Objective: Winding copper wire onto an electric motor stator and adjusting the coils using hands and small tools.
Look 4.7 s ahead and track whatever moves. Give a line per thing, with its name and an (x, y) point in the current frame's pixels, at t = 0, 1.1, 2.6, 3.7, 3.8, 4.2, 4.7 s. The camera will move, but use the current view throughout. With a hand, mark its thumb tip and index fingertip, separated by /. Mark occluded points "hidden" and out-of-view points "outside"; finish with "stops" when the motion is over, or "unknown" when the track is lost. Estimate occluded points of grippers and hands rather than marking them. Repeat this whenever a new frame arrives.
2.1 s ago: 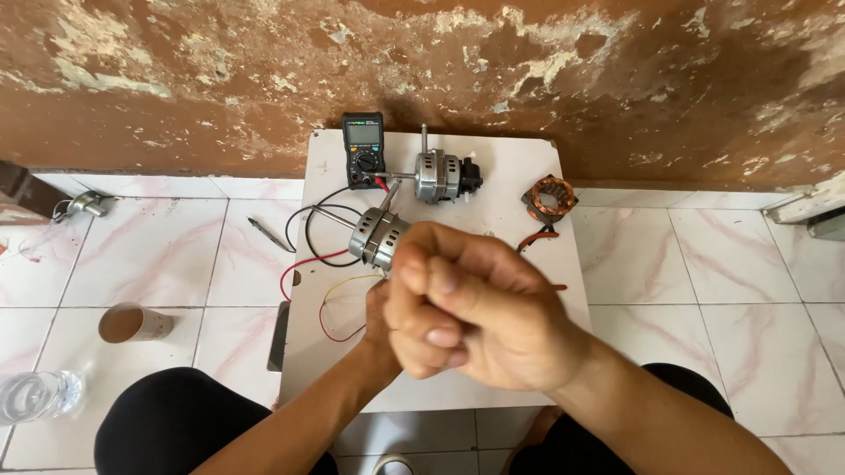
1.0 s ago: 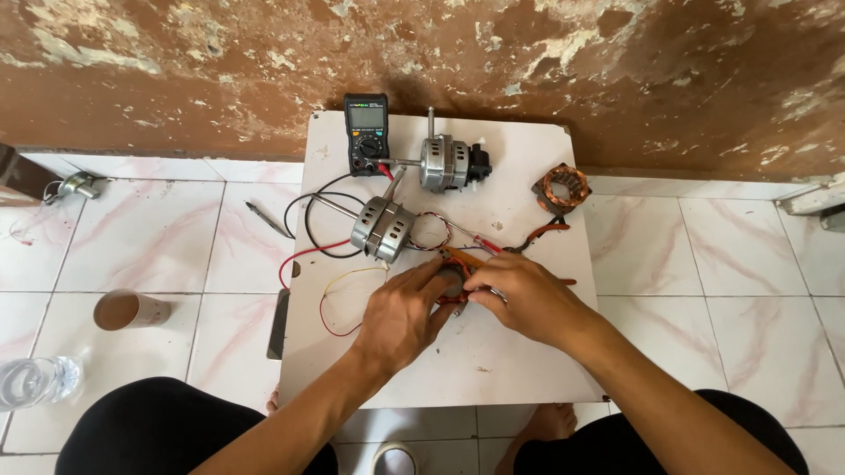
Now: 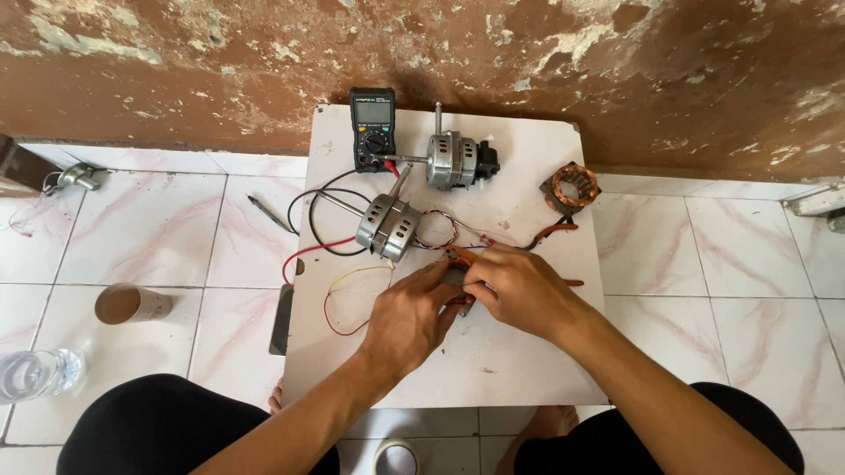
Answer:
thin copper wire strand: hidden hidden (569, 304) (500, 355) (492, 356) (477, 355) (482, 373)
left hand: (459, 308)/(459, 289) (454, 309)/(450, 264) (458, 317)/(454, 252) (527, 401)/(509, 412) (527, 402)/(501, 410) (520, 411)/(483, 425) (449, 298)/(443, 295)
right hand: (473, 283)/(478, 289) (482, 307)/(501, 327) (624, 310)/(661, 338) (523, 343)/(532, 310) (523, 332)/(529, 312) (512, 340)/(504, 323) (501, 341)/(509, 332)

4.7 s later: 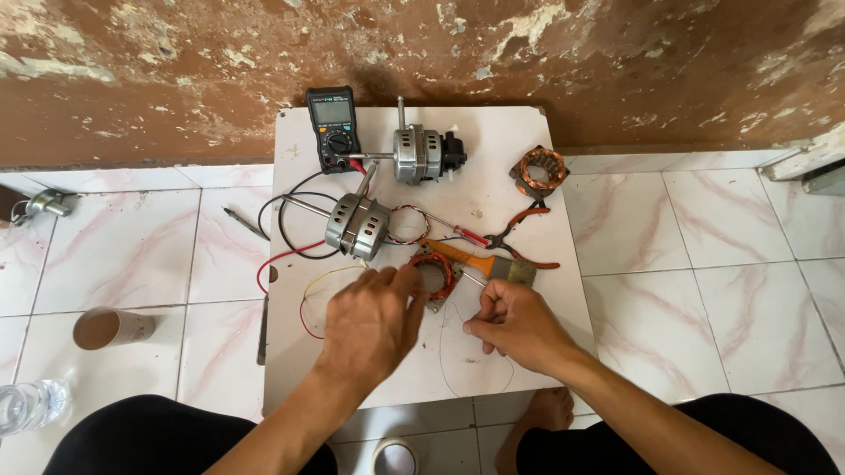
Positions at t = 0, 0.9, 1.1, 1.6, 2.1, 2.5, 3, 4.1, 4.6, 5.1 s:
thin copper wire strand: (459, 364) (453, 359) (453, 360) (451, 358) (453, 355) (453, 355) (454, 353) (455, 344) stops
left hand: (418, 292)/(412, 290) (415, 300)/(419, 289) (418, 301)/(421, 288) (419, 300)/(426, 286) (422, 293)/(419, 280) (429, 308)/(419, 294) (424, 304)/(419, 288) (426, 304)/(415, 294) stops
right hand: (475, 331)/(483, 321) (472, 323)/(482, 316) (471, 323)/(480, 316) (465, 310)/(476, 306) (454, 305)/(471, 303) (454, 306)/(470, 307) (457, 312)/(464, 310) (451, 313)/(452, 306) stops

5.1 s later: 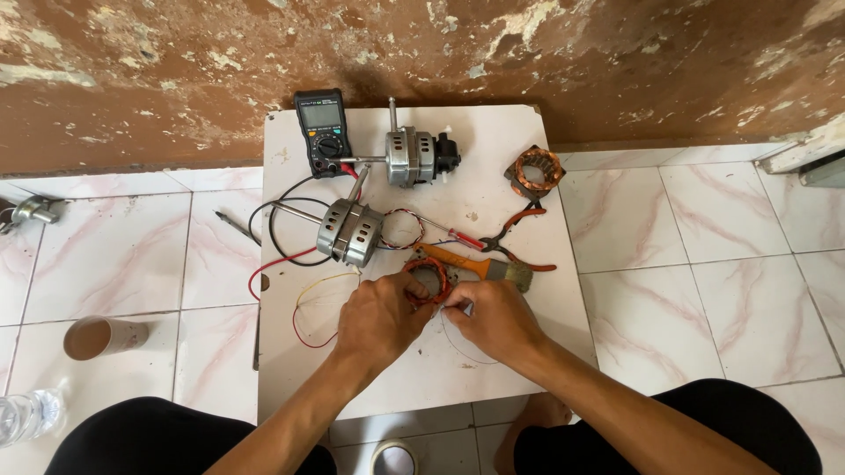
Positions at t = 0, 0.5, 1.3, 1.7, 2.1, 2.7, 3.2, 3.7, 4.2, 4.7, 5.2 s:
thin copper wire strand: (454, 343) (455, 345) (454, 344) (450, 323) (446, 302) (437, 260) (502, 225) (585, 181) hidden hidden hidden
left hand: (426, 311)/(415, 300) (427, 310)/(420, 299) (418, 300)/(417, 298) (415, 272)/(418, 314) (418, 264)/(416, 322) (417, 283)/(417, 315) (417, 304)/(418, 299) (418, 303)/(413, 299) (424, 311)/(421, 309) (421, 308)/(422, 308) (420, 305)/(423, 309)
right hand: (451, 313)/(446, 306) (453, 307)/(450, 306) (449, 303)/(449, 309) (434, 304)/(434, 301) (424, 303)/(436, 311) (454, 245)/(446, 253) (641, 200)/(621, 205) (624, 184)/(618, 180) (439, 310)/(445, 299) (455, 304)/(447, 316) (467, 298)/(468, 321)

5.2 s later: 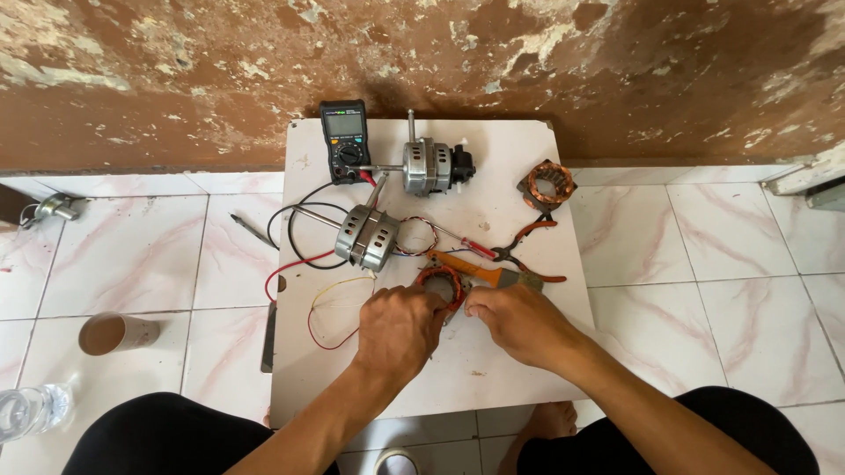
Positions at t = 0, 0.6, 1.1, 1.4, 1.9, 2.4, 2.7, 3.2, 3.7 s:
thin copper wire strand: hidden hidden (576, 265) (619, 247) (521, 274) (489, 332) (488, 331) (471, 303) (465, 305)
left hand: (433, 308)/(435, 313) (440, 314)/(447, 303) (438, 309)/(438, 310) (437, 309)/(438, 309) (432, 325)/(436, 310) (431, 332)/(436, 313) (439, 328)/(438, 313) (429, 308)/(430, 303) (432, 301)/(426, 308)
right hand: (479, 303)/(479, 326) (488, 303)/(485, 308) (612, 260)/(617, 275) (664, 232)/(677, 248) (540, 266)/(540, 267) (489, 302)/(485, 302) (487, 308)/(485, 311) (484, 303)/(479, 305) (480, 303)/(471, 304)

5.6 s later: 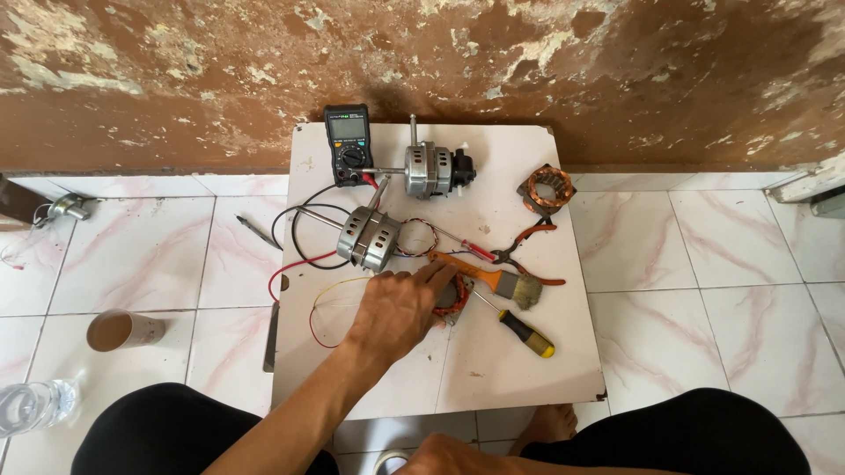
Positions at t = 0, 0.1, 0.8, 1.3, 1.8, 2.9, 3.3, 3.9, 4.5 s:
thin copper wire strand: hidden (443, 368) (446, 370) (444, 371) (469, 365) (475, 305) (475, 304) (483, 300) (486, 296)

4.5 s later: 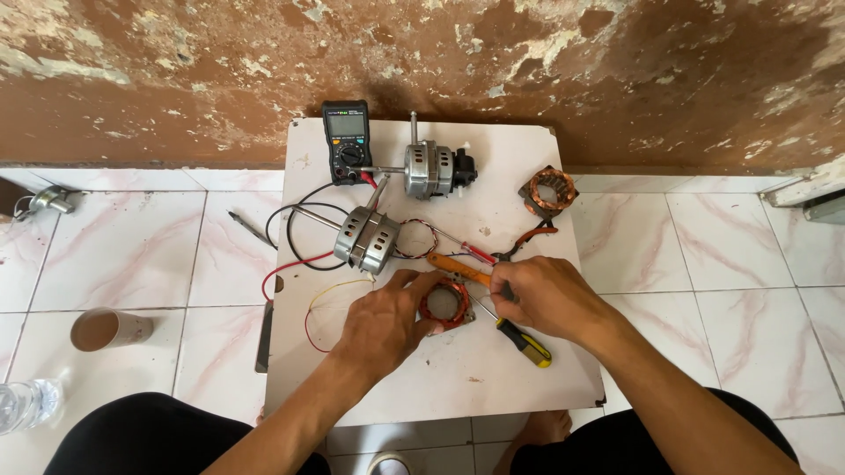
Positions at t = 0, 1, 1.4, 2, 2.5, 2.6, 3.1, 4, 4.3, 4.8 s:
thin copper wire strand: (486, 296) (490, 292) hidden hidden hidden hidden (480, 288) (470, 286) stops
left hand: (433, 325)/(440, 278) (444, 322)/(447, 318) (442, 322)/(445, 318) (438, 319)/(446, 318) (438, 319)/(448, 318) (442, 320)/(448, 317) (435, 318)/(435, 306) stops
right hand: (502, 303)/(510, 302) (518, 270)/(507, 256) (478, 318)/(462, 302) (474, 299)/(470, 308) (474, 303)/(461, 310) (470, 307)/(459, 309) (504, 269)/(500, 266) (481, 284)/(482, 281) stops

